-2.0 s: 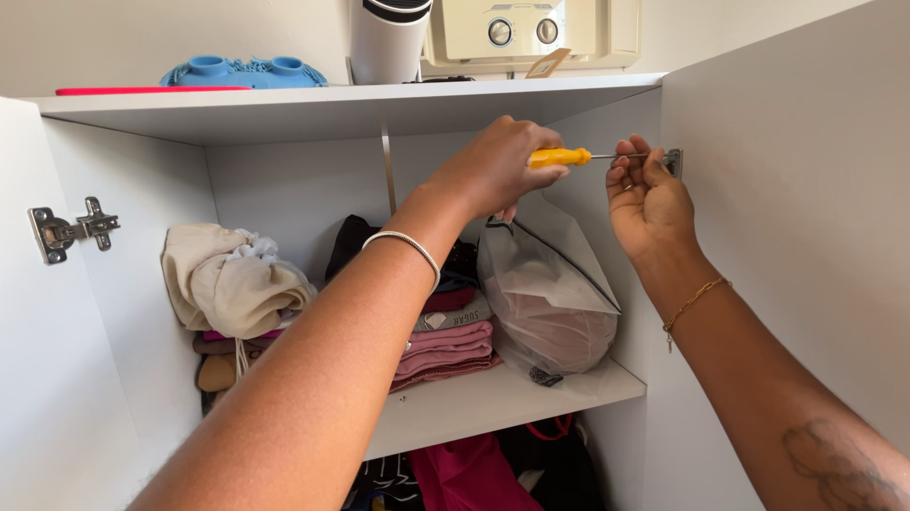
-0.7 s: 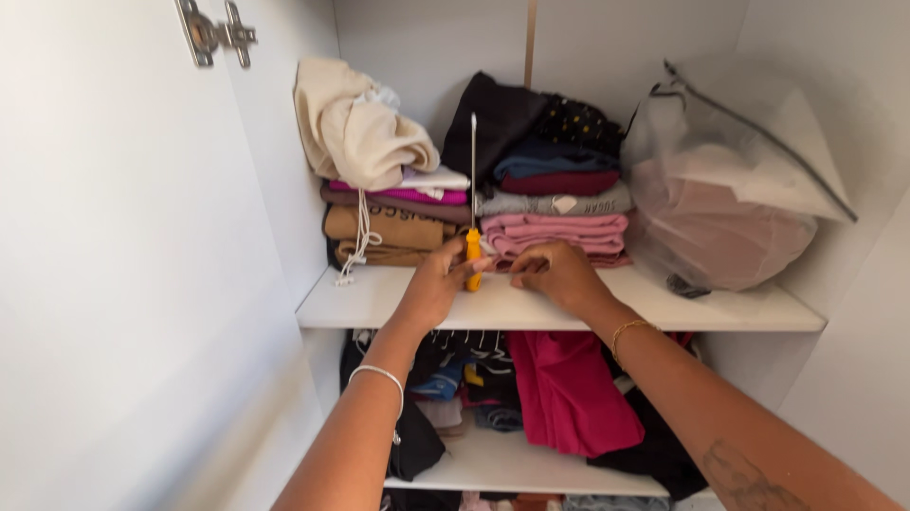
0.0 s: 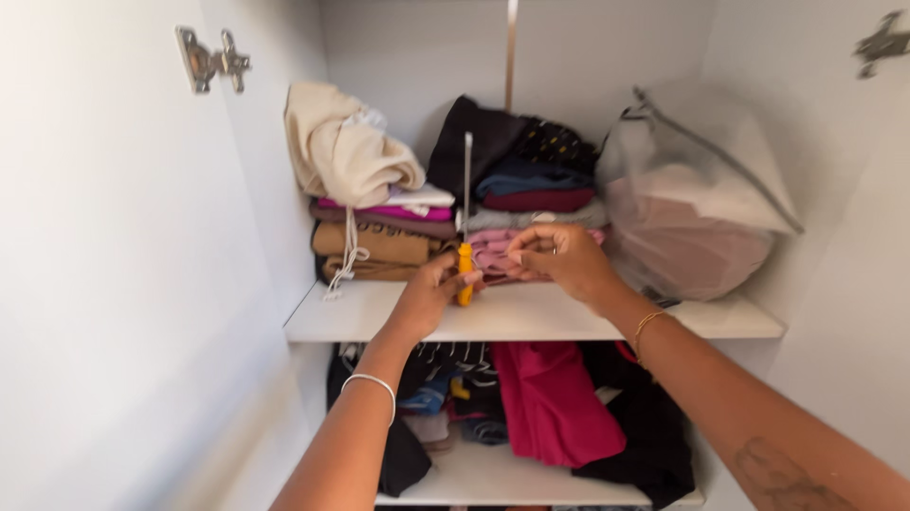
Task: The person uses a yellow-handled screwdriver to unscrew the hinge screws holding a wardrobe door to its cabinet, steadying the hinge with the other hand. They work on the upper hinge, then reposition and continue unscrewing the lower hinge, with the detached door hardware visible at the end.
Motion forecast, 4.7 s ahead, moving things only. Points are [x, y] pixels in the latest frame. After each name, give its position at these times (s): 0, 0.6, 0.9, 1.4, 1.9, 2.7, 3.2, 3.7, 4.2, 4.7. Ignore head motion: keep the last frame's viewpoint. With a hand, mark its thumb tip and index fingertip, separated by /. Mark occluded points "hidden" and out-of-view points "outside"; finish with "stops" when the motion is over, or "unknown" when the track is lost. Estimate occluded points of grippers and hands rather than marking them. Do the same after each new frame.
yellow-handled screwdriver: [465, 244] [554, 189] [595, 167] [605, 169] [596, 167] [598, 169] [601, 168] [682, 168] [717, 134] [723, 125]
single small screw: [512, 254] [814, 63] hidden hidden hidden hidden hidden outside stops
left hand: [477, 272]/[479, 271] [567, 214]/[567, 225] [608, 195]/[600, 215] [617, 199]/[611, 215] [610, 198]/[602, 216] [611, 199]/[603, 217] [615, 199]/[604, 217] [671, 189]/[643, 206] [710, 154]/[687, 139] [711, 151]/[706, 126]
right hand: [515, 257]/[512, 253] [810, 89]/[808, 72] outside outside outside outside outside [789, 145]/[776, 150] [840, 84]/[802, 101] [836, 82]/[797, 99]

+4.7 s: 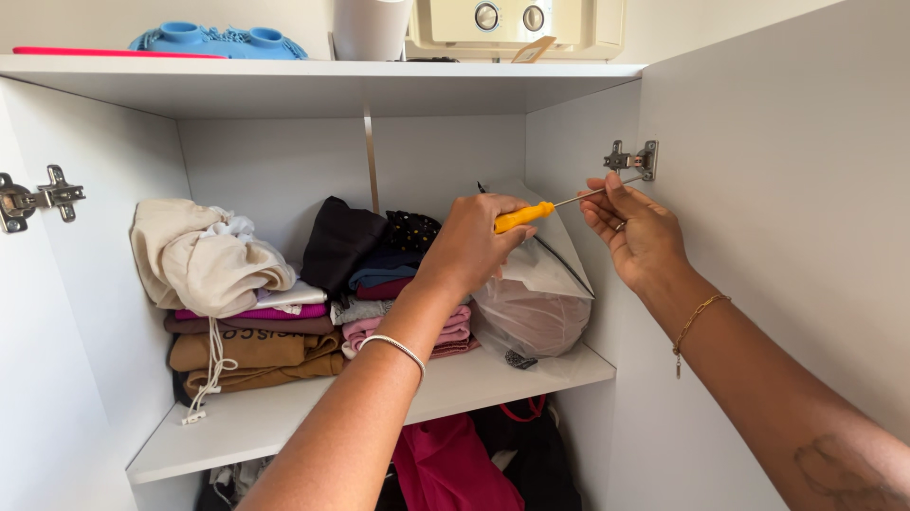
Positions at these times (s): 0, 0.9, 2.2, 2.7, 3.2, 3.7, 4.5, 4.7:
yellow-handled screwdriver: [546, 209] [545, 210] [557, 212] [561, 211] [555, 199] [548, 172] stops
left hand: [538, 231]/[533, 210] [538, 229]/[531, 225] [550, 227]/[537, 239] [556, 229]/[536, 245] [508, 176]/[515, 217] [526, 184]/[507, 146] [512, 196]/[521, 168] [489, 159]/[508, 208]
right hand: [612, 175]/[594, 186] [612, 175]/[597, 188] [618, 178]/[610, 189] [619, 175]/[610, 191] [623, 172]/[602, 175] [595, 163]/[585, 165] [613, 160]/[595, 164] [614, 163]/[596, 165]

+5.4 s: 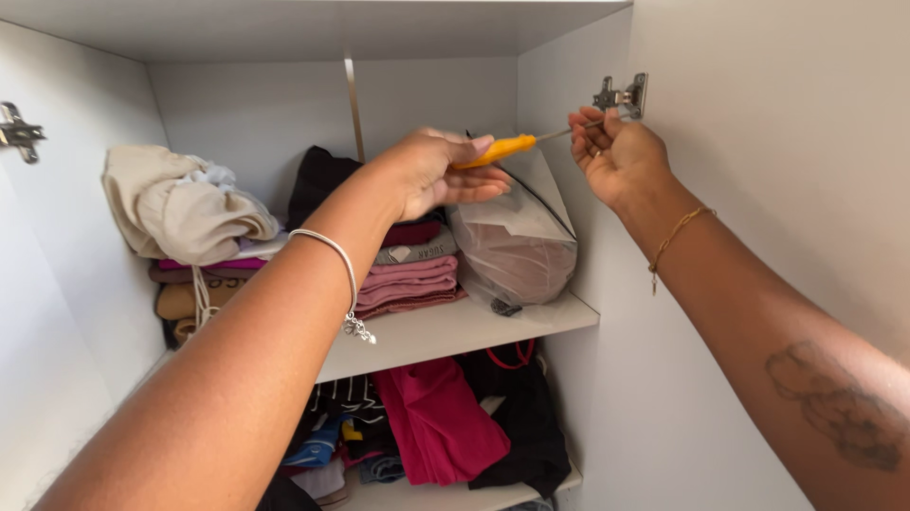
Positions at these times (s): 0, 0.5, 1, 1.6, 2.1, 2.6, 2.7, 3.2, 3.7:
yellow-handled screwdriver: [529, 141] [537, 130] [552, 122] [541, 135] [547, 144] [546, 141] [543, 149] [487, 230] [448, 304]
left hand: [492, 131]/[502, 152] [498, 119]/[498, 150] [521, 88]/[539, 140] [511, 148]/[508, 137] [539, 160]/[521, 162] [519, 149]/[513, 149] [531, 158]/[514, 157] [457, 276]/[434, 223] [352, 343]/[350, 313]
right hand: [611, 105]/[584, 109] [584, 93]/[573, 104] [608, 104]/[592, 106] [609, 117]/[586, 118] [613, 121]/[591, 122] [614, 122]/[592, 123] [604, 124]/[586, 127] [477, 202]/[469, 216] [429, 323]/[402, 309]

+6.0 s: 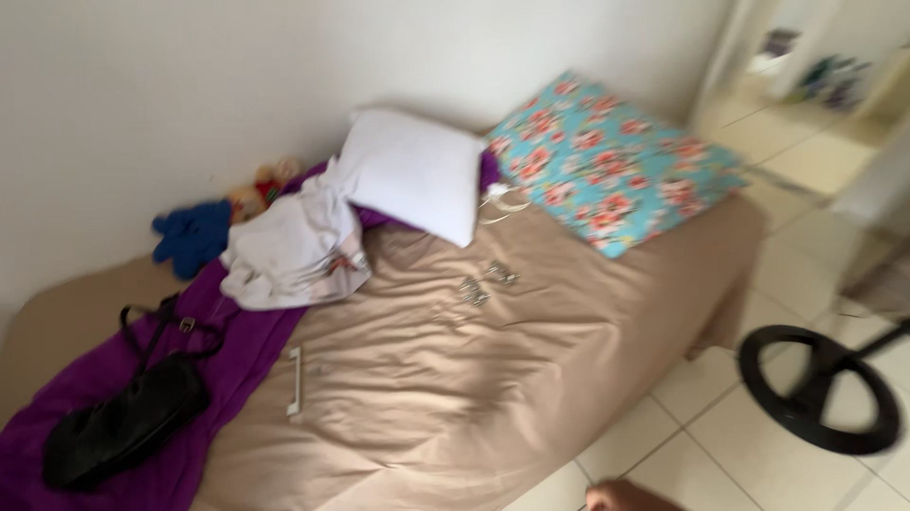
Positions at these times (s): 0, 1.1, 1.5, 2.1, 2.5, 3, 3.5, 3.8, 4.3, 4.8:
metal cabinet hinge: [473, 291] [473, 291] [473, 291] [473, 291] [473, 291] [473, 291] [490, 312] [500, 297] [723, 394] outside
bunch of small screws: hidden [479, 325] [481, 325] [469, 322] [461, 320] [468, 333] [452, 350] [448, 363] [585, 322] outside
left hand: outside/[429, 503] [485, 333]/[481, 317] [484, 327]/[480, 320] [478, 336]/[474, 332] [445, 308]/[466, 309] [456, 322]/[471, 315] [438, 331]/[453, 332] [436, 339]/[437, 361] [582, 297]/[595, 311] outside
right hand: [598, 504]/[600, 504] [487, 332]/[484, 316] [488, 328]/[486, 319] [486, 323]/[486, 320] [478, 296]/[478, 289] [465, 309]/[461, 300] [490, 326]/[503, 317] [508, 312]/[515, 309] [724, 412]/[732, 412] outside

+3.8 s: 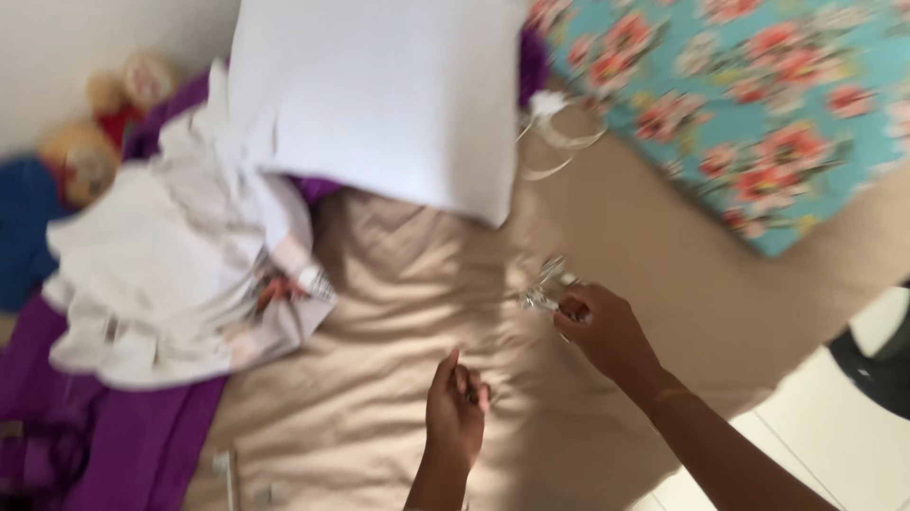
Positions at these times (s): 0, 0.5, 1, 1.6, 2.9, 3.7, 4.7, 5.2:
metal cabinet hinge: [549, 302] outside outside hidden hidden outside outside hidden
bunch of small screws: [471, 390] [694, 360] outside hidden hidden hidden hidden hidden
left hand: [451, 353]/[455, 388] [689, 313]/[715, 344] outside unknown
right hand: [558, 319]/[568, 311] outside outside unknown

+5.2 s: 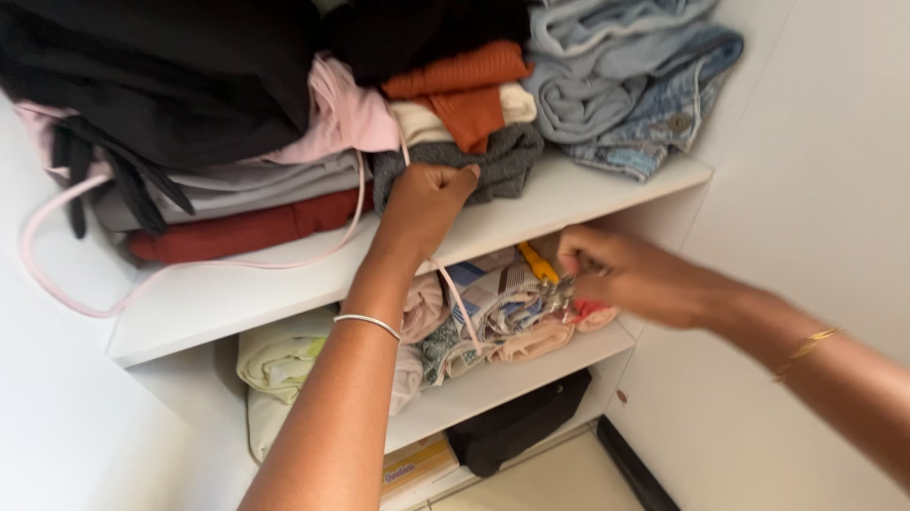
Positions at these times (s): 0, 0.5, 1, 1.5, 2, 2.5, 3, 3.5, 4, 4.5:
metal cabinet hinge: [569, 288] [557, 179] [552, 181] [548, 181] [547, 179] [548, 182] [555, 183] [557, 188] [537, 204] [587, 201]
bunch of small screws: hidden hidden hidden hidden [480, 208] [469, 212] [466, 224] [460, 216] [468, 219] [468, 219]
left hand: [475, 168]/[446, 213] [484, 185]/[478, 204] [483, 204]/[486, 198] [484, 208]/[504, 190] [465, 195]/[487, 178] [466, 189]/[482, 173] [467, 246]/[472, 228] [453, 231]/[454, 213] [415, 230]/[415, 216] [388, 286]/[392, 276]
right hand: [578, 294]/[581, 273] [572, 192]/[560, 171] [571, 195]/[556, 162] [568, 195]/[553, 166] [568, 191]/[553, 163] [567, 195]/[552, 167] [576, 197]/[559, 170] [577, 196]/[560, 165] [551, 215]/[545, 183] [593, 212]/[587, 185]

